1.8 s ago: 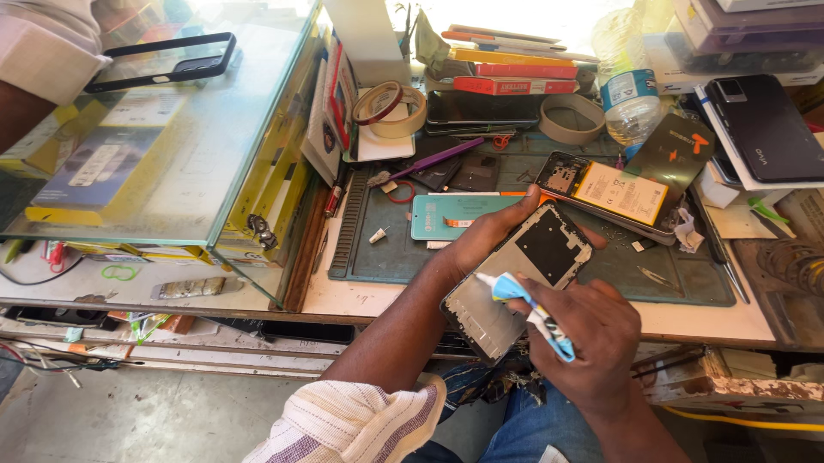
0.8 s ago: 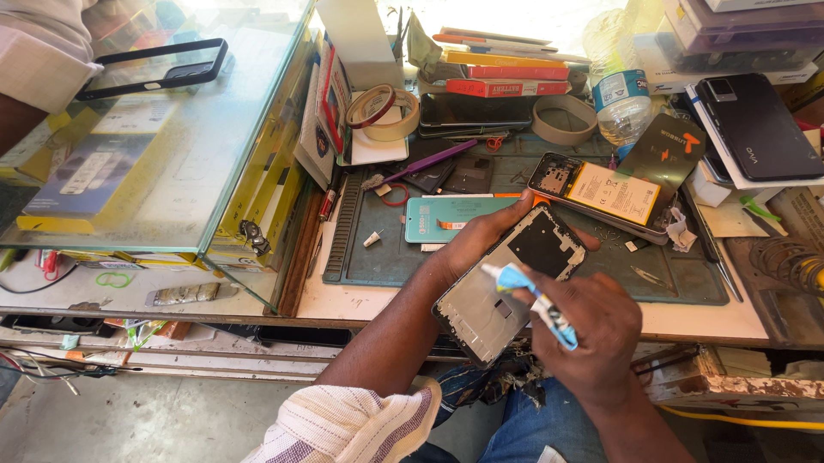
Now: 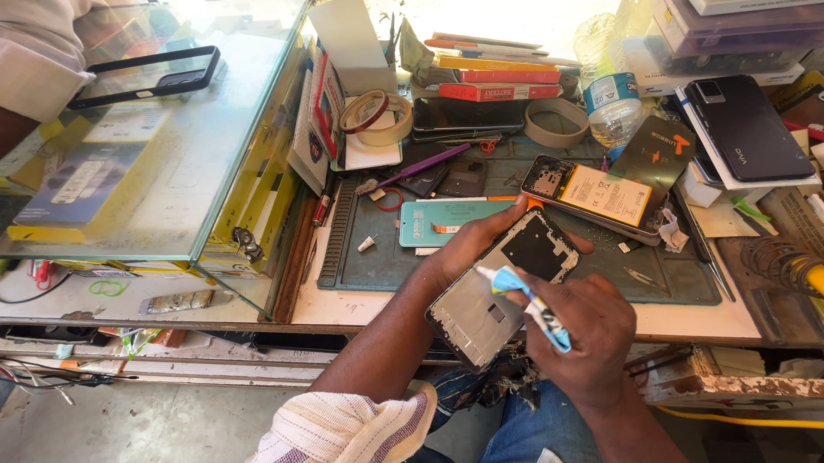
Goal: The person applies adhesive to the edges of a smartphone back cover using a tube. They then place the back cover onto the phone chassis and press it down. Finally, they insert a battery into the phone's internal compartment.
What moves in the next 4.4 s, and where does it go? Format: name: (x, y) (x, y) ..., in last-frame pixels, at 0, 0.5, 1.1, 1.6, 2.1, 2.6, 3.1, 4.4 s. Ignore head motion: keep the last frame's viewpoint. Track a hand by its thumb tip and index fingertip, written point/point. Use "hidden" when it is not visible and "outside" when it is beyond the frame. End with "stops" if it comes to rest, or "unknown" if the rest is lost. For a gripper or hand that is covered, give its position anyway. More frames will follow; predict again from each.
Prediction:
blue and white glue tube: (532, 304) (542, 292) (538, 291) (541, 287) (546, 283) (553, 278) (555, 275) (564, 269)
left hand: (524, 192)/(577, 226) (523, 201)/(570, 234) (524, 203)/(574, 228) (523, 203)/(572, 230) (523, 202)/(573, 233) (527, 205)/(577, 242) (522, 207)/(572, 241) (518, 207)/(552, 245)
right hand: (529, 311)/(525, 270) (541, 302)/(535, 262) (536, 301)/(532, 261) (534, 291)/(531, 255) (542, 286)/(540, 254) (538, 273)/(545, 257) (546, 272)/(548, 257) (548, 267)/(561, 244)

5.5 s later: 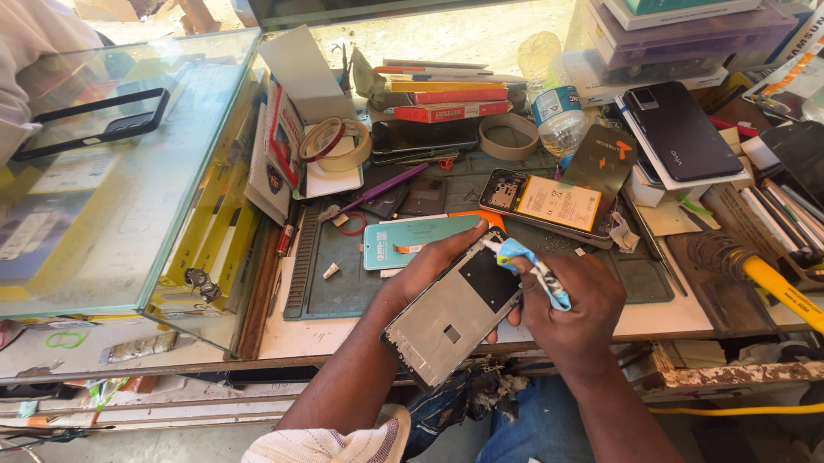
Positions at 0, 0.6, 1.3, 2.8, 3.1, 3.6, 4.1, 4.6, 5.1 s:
grey and black phone frame: (455, 310) (454, 310) (457, 312) (464, 309) (459, 353) (456, 387) (460, 380) stops
blue and white glue tube: (536, 270) (537, 268) (542, 265) (577, 262) (521, 336) (482, 363) (484, 361) (491, 355) (496, 350)
left hand: (480, 226)/(517, 269) (479, 223)/(523, 274) (478, 224)/(520, 275) (444, 213)/(517, 231) (373, 288)/(451, 251) (373, 337)/(455, 280) (383, 330)/(461, 276) stops
right hand: (518, 263)/(527, 257) (519, 265)/(531, 257) (524, 261)/(535, 253) (560, 254)/(550, 243) (492, 340)/(490, 309) (460, 359)/(471, 339) (463, 358)/(470, 335) (468, 348)/(480, 333) (471, 346)/(484, 330)

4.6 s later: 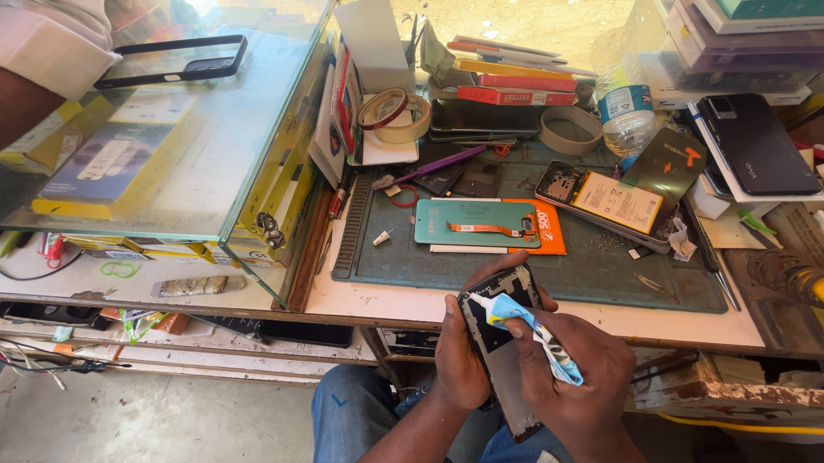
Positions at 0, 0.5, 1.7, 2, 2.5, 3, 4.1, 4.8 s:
grey and black phone frame: (510, 350) (508, 350) (508, 349) (507, 349) (507, 348) (506, 376) (508, 383) (511, 389)
blue and white glue tube: (537, 333) (542, 329) (545, 332) (533, 338) (535, 334) (605, 290) (568, 328) (570, 338)
left hand: (442, 294)/(518, 255) (440, 293)/(515, 253) (442, 293)/(518, 256) (442, 293)/(518, 255) (441, 292)/(517, 253) (443, 293)/(530, 275) (427, 312)/(509, 285) (435, 322)/(510, 292)
right hand: (515, 324)/(528, 312) (518, 323)/(531, 309) (519, 323)/(534, 310) (508, 330)/(522, 320) (512, 325)/(524, 314) (587, 281)/(583, 278) (542, 321)/(549, 319) (545, 330)/(558, 336)

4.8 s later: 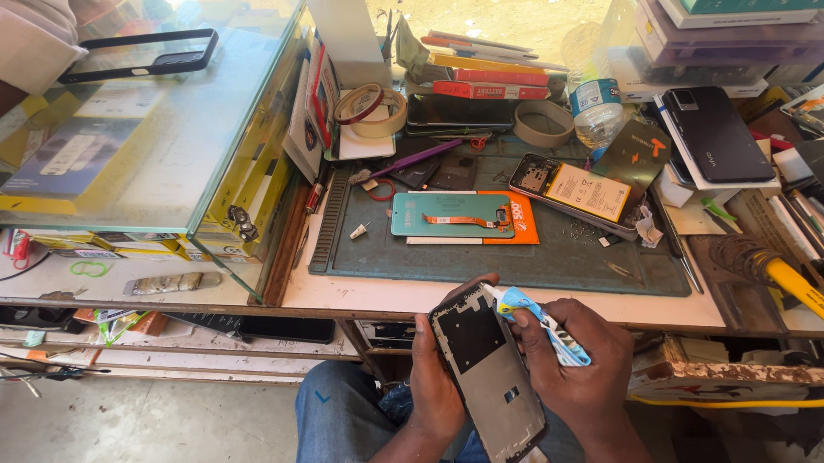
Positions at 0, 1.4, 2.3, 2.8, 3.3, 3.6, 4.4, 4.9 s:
grey and black phone frame: (488, 374) (486, 375) (472, 323) (468, 321) (466, 318) (466, 317) (461, 317) (460, 314)
blue and white glue tube: (545, 323) (546, 327) (548, 279) (541, 281) (536, 287) (536, 291) (536, 306) (536, 318)
left hand: (413, 311)/(486, 280) (424, 321)/(476, 280) (448, 276)/(480, 230) (439, 272)/(475, 232) (435, 269)/(471, 228) (435, 268)/(471, 228) (427, 267)/(465, 227) (424, 265)/(460, 225)
right hand: (520, 316)/(532, 321) (523, 319)/(540, 331) (524, 273)/(533, 248) (520, 274)/(533, 268) (521, 283)/(528, 264) (521, 285)/(528, 268) (525, 307)/(528, 285) (524, 314)/(530, 299)

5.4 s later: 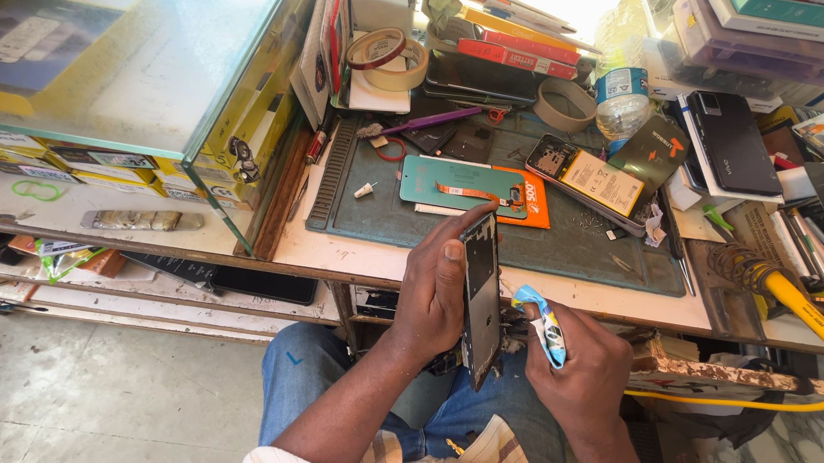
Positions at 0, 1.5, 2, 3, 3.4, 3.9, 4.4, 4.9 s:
grey and black phone frame: (482, 301) (475, 293) (458, 278) (456, 258) (458, 265) (459, 272) stops
blue and white glue tube: (543, 322) (539, 350) (599, 363) (599, 331) (591, 326) (560, 328) (554, 331) (555, 336)
left hand: (455, 242)/(488, 204) (443, 237)/(481, 200) (386, 203)/(449, 176) (374, 192)/(432, 171) (380, 198)/(437, 169) (394, 218)/(444, 179) stops
right hand: (531, 320)/(539, 299) (523, 342)/(530, 331) (586, 355)/(571, 326) (577, 322)/(593, 286) (567, 316)/(572, 291) (534, 314)/(542, 316) (530, 319)/(541, 310) (530, 322)/(537, 311)

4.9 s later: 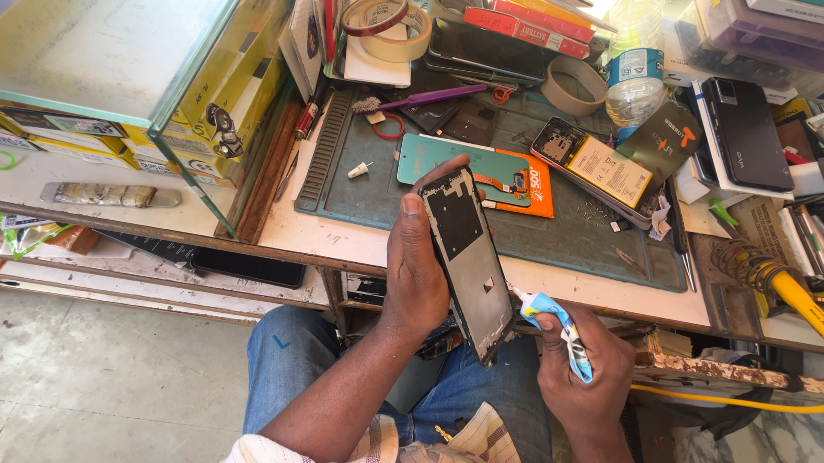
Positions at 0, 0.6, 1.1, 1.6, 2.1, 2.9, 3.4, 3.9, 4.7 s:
blue and white glue tube: (563, 331) (559, 327) (562, 330) (559, 333) (561, 339) (563, 344) (562, 346) (564, 351) (566, 357)
right hand: (538, 315)/(545, 303) (535, 311)/(546, 298) (537, 314)/(547, 316) (535, 318)/(546, 325) (538, 324)/(547, 325) (540, 329)/(550, 331) (538, 331)/(550, 335) (540, 336)/(551, 335) (542, 340)/(553, 344)

